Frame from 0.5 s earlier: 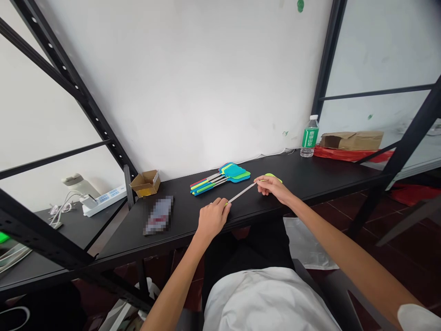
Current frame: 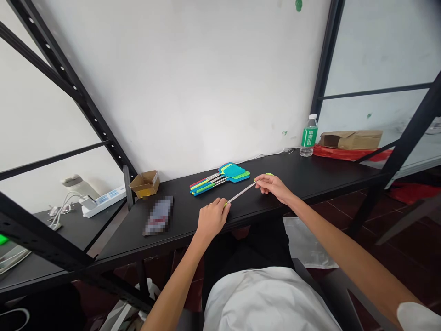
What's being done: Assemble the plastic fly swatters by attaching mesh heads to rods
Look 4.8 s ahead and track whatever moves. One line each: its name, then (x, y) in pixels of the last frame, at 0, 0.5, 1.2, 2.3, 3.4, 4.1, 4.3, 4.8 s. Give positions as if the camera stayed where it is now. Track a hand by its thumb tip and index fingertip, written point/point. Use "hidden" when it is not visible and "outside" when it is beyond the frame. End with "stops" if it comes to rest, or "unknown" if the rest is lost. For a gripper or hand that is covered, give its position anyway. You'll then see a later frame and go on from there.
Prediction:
right hand: (257, 182)/(255, 182) (257, 182)/(256, 183) (256, 181)/(261, 190) (256, 183)/(257, 187) (255, 182)/(262, 195) (255, 185)/(256, 188) (255, 185)/(257, 189) (255, 183)/(260, 193)

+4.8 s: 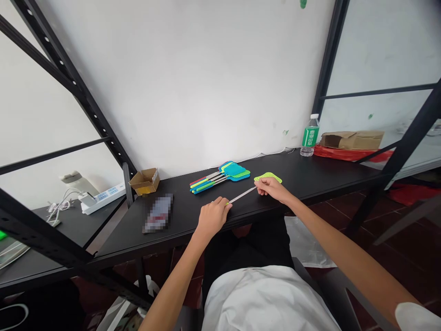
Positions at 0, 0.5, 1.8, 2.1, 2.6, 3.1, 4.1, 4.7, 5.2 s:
right hand: (256, 182)/(261, 192) (255, 182)/(257, 192) (254, 187)/(255, 188) (254, 188)/(256, 191) stops

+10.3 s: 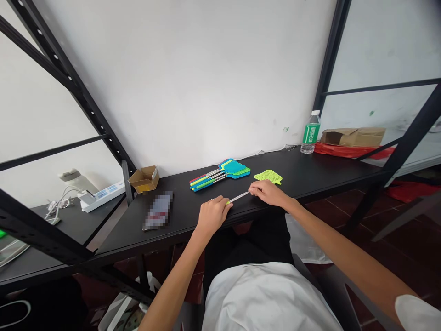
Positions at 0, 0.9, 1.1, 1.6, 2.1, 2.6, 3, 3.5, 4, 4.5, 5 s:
yellow-green mesh swatter head: (269, 177) (269, 177) (269, 177) (269, 177) (269, 177) (263, 178) (262, 178) (257, 174) (258, 174) (269, 171) (265, 177)
right hand: (250, 189)/(254, 196) (249, 188)/(260, 199) (249, 187)/(261, 199) (249, 185)/(261, 200) (249, 186)/(257, 199) (257, 182)/(258, 174) (259, 183)/(265, 174) (259, 177)/(261, 177) (263, 176)/(266, 183) (269, 176)/(277, 159) (269, 176)/(271, 168)

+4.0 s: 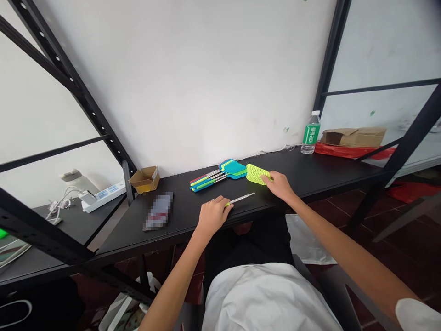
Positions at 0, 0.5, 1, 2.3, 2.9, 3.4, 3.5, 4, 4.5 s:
yellow-green mesh swatter head: (258, 175) (269, 172) (265, 177) (266, 181) (267, 181) (265, 180) stops
right hand: (263, 176)/(266, 183) (269, 177)/(277, 159) (269, 177)/(271, 168) (269, 178)/(266, 178) (269, 178)/(265, 177) (270, 175)/(265, 165) (271, 174)/(265, 165) (277, 180)/(265, 165) (273, 178)/(264, 165)

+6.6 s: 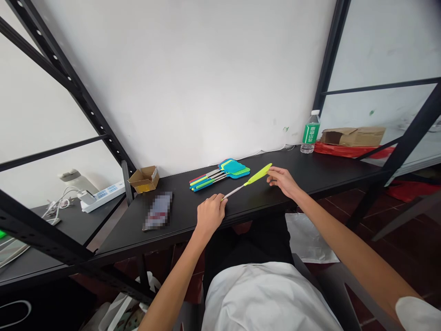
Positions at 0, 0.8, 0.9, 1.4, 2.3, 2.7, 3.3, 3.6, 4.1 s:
right hand: (266, 172)/(265, 173) (268, 173)/(263, 165) (267, 174)/(262, 166) (267, 171)/(264, 169) (266, 175)/(262, 169) (266, 173)/(262, 168) (264, 174)/(261, 171) (268, 171)/(263, 164) (265, 173)/(261, 168)

